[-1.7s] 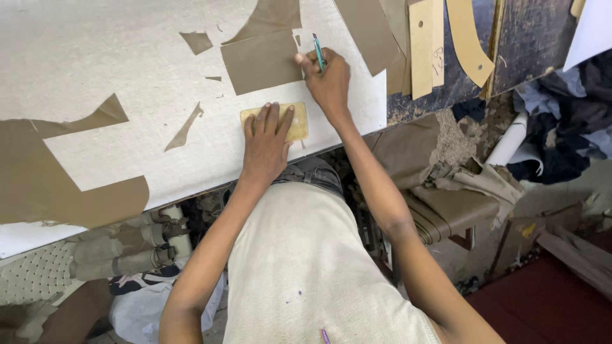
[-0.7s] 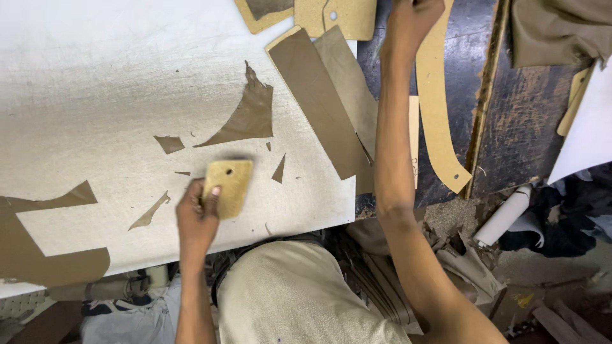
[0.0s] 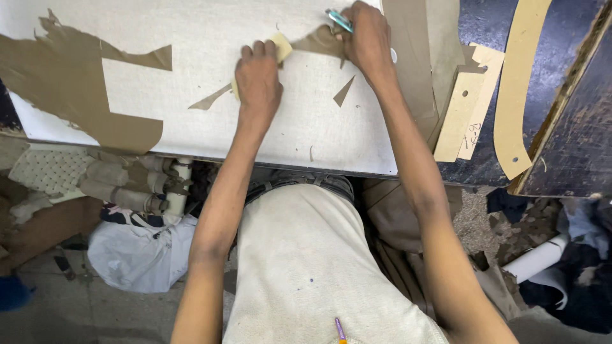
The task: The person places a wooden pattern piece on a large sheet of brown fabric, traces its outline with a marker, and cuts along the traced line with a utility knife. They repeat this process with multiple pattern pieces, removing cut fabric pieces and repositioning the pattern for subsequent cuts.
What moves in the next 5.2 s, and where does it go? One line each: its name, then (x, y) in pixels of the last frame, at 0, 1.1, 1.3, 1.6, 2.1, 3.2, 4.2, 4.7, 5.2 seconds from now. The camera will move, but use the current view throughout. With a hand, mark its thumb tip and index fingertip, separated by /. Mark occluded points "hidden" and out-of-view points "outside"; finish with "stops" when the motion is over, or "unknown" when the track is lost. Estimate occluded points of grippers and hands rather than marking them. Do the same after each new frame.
teal utility knife: (338, 20) (255, 84) (283, 106) (277, 95) (124, 28) (427, 169) (403, 141) (308, 110) (309, 106)
large ragged brown fabric sheet: (67, 86) (67, 86) (67, 86) (67, 86) (95, 101) (278, 89) (239, 112) (229, 111) (239, 111)
right hand: (341, 32)/(346, 22) (252, 99)/(256, 90) (283, 118)/(286, 111) (273, 108)/(276, 101) (116, 38)/(119, 31) (407, 164)/(413, 169) (398, 128)/(395, 143) (307, 103)/(313, 110) (309, 102)/(315, 107)

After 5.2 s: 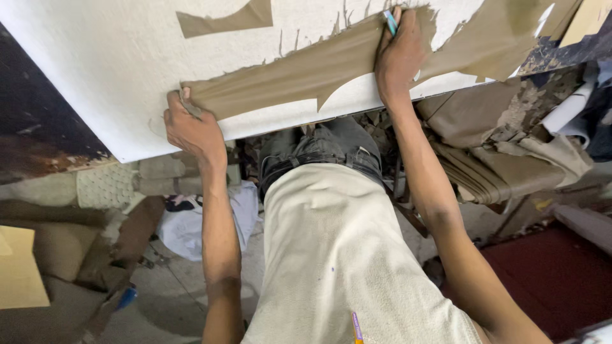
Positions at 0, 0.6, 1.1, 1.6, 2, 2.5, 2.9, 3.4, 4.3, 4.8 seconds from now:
teal utility knife: (391, 23) (297, 47) (295, 51) outside (403, 71) (393, 41) (416, 60) (527, 49) outside outside
large ragged brown fabric sheet: (344, 57) (376, 50) (371, 49) (387, 53) (345, 56) (344, 59) (369, 48) (387, 44) (406, 47) (406, 47)
notched brown fabric offcut: (228, 21) (228, 21) (228, 21) (228, 21) (228, 21) (228, 21) (228, 21) (252, 11) hidden hidden
left hand: (188, 98)/(188, 102) (315, 136)/(324, 89) (320, 117)/(339, 91) (319, 128)/(299, 74) (196, 92)/(163, 79) (192, 92)/(199, 98) (207, 83)/(194, 76) (216, 35)/(222, 34) (403, 75)/(392, 35) (264, 92)/(248, 61)
right hand: (393, 16)/(399, 21) (293, 68)/(299, 42) (302, 52)/(294, 46) (329, 1)/outside (391, 58)/(393, 45) (397, 45)/(402, 12) (417, 57)/(426, 24) (524, 35)/(530, 28) outside outside

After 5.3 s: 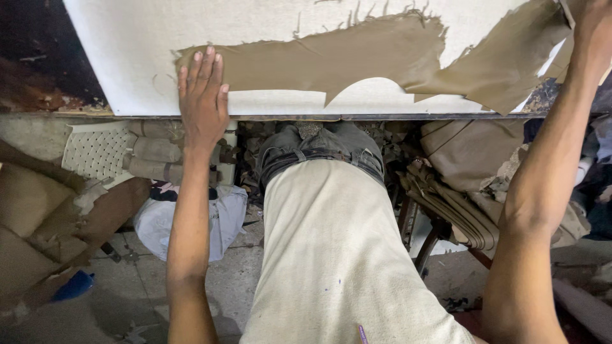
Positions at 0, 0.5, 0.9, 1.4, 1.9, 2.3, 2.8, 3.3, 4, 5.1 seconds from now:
teal utility knife: (470, 19) (380, 39) (326, 41) (248, 52) (249, 57) (312, 37) (413, 85) (407, 84) (298, 58) (401, 67)
long tan pattern piece: hidden (316, 61) (302, 64) (309, 67) (312, 70) (303, 68) (309, 65) (298, 70) stops
left hand: (223, 84)/(219, 56) (239, 85)/(220, 53) (258, 97)/(256, 73) (263, 98)/(265, 77) (269, 110)/(272, 95) (253, 92)/(244, 66) (241, 96)/(234, 74) (229, 100)/(227, 85) (294, 121)/(259, 82) (326, 93)/(325, 63)
right hand: outside (363, 54)/(371, 45) (309, 44)/(310, 32) (249, 59)/(250, 46) (265, 62)/(252, 47) (303, 35)/(299, 38) (391, 83)/(399, 74) (385, 83)/(391, 74) (316, 75)/(302, 47) (396, 74)/(399, 57)

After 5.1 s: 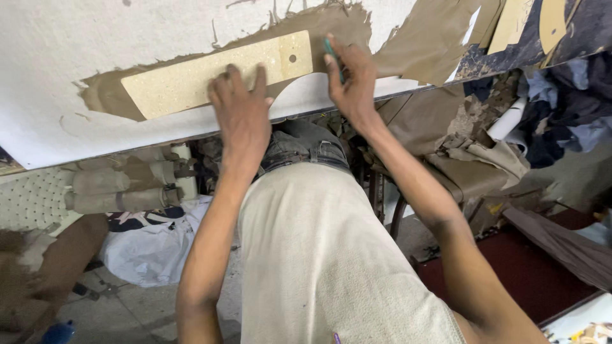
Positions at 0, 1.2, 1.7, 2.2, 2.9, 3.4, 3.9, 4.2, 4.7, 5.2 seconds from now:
teal utility knife: (332, 54) (182, 126) (149, 87) (261, 76) (397, 62) (335, 27) (312, 14) (269, 28) (255, 40) (371, 120)
long tan pattern piece: (220, 75) (220, 75) (220, 75) (220, 75) (220, 75) (227, 89) (243, 110) (246, 116) (247, 97) (353, 126)
long brown fabric strip: hidden hidden hidden hidden hidden hidden (233, 71) (226, 70) (223, 54) outside
left hand: (263, 92)/(254, 61) (189, 63)/(171, 54) (205, 80)/(194, 79) (218, 65)/(211, 69) (195, 77)/(191, 61) (210, 104)/(185, 87) (212, 137)/(211, 110) (214, 134)/(218, 113) (214, 106)/(211, 110) (323, 112)/(322, 111)
right hand: (328, 61)/(327, 43) (190, 142)/(183, 119) (159, 104)/(149, 85) (202, 130)/(172, 111) (357, 81)/(334, 61) (340, 36)/(334, 33) (299, 25)/(305, 16) (259, 43)/(271, 25) (251, 55)/(256, 41) (392, 131)/(378, 110)

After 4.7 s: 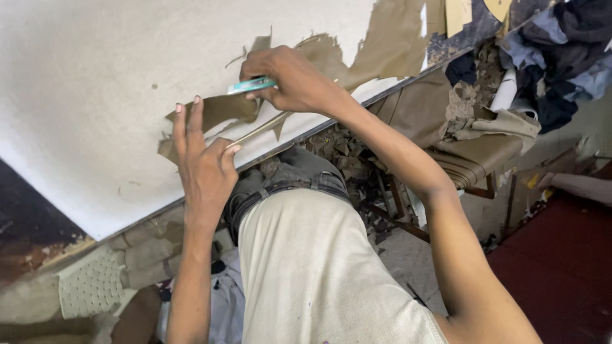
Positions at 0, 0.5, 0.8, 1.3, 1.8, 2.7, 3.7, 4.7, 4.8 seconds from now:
teal utility knife: (251, 85) (363, 116) (409, 105) (412, 85) outside (365, 53) (356, 60) (357, 77) (356, 78)
large ragged brown fabric sheet: (335, 62) (335, 62) (335, 62) (335, 62) (335, 62) (256, 99) (270, 84) (306, 67) (308, 69)
long tan pattern piece: (256, 132) (349, 129) (381, 124) (390, 105) outside outside hidden hidden hidden
long brown fabric strip: (228, 108) outside outside outside outside outside hidden hidden hidden
left hand: (232, 146)/(230, 150) (322, 124)/(320, 124) (357, 115)/(357, 113) (373, 101)/(370, 99) outside (132, 151)/(140, 153) (242, 104)/(236, 77) (278, 124)/(278, 122) (275, 123)/(279, 122)
right hand: (251, 97)/(253, 85) (384, 119)/(366, 106) (422, 114)/(407, 98) (449, 80)/(405, 75) outside (345, 58)/(348, 52) (339, 61)/(346, 63) (342, 83)/(349, 88) (343, 84)/(350, 90)

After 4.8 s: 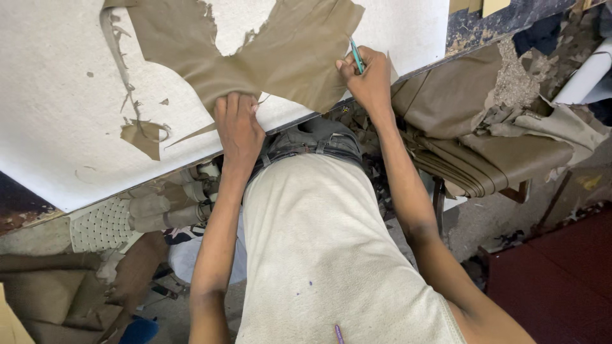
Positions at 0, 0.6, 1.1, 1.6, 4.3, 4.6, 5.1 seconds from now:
teal utility knife: (357, 56) (354, 65) (358, 63) (367, 67) (294, 65) (257, 42) (250, 50)
medium tan pattern piece with hole: (492, 8) hidden hidden hidden (266, 61) (266, 67) (281, 68)
left hand: (250, 107)/(254, 106) (234, 104)/(224, 112) (234, 150)/(230, 147) (287, 104)/(266, 59) unknown
right hand: (340, 63)/(347, 71) (336, 68)/(348, 73) (336, 68)/(351, 75) (344, 67)/(355, 75) (288, 85)/(270, 50) (251, 66)/(247, 36) (261, 52)/(251, 44)

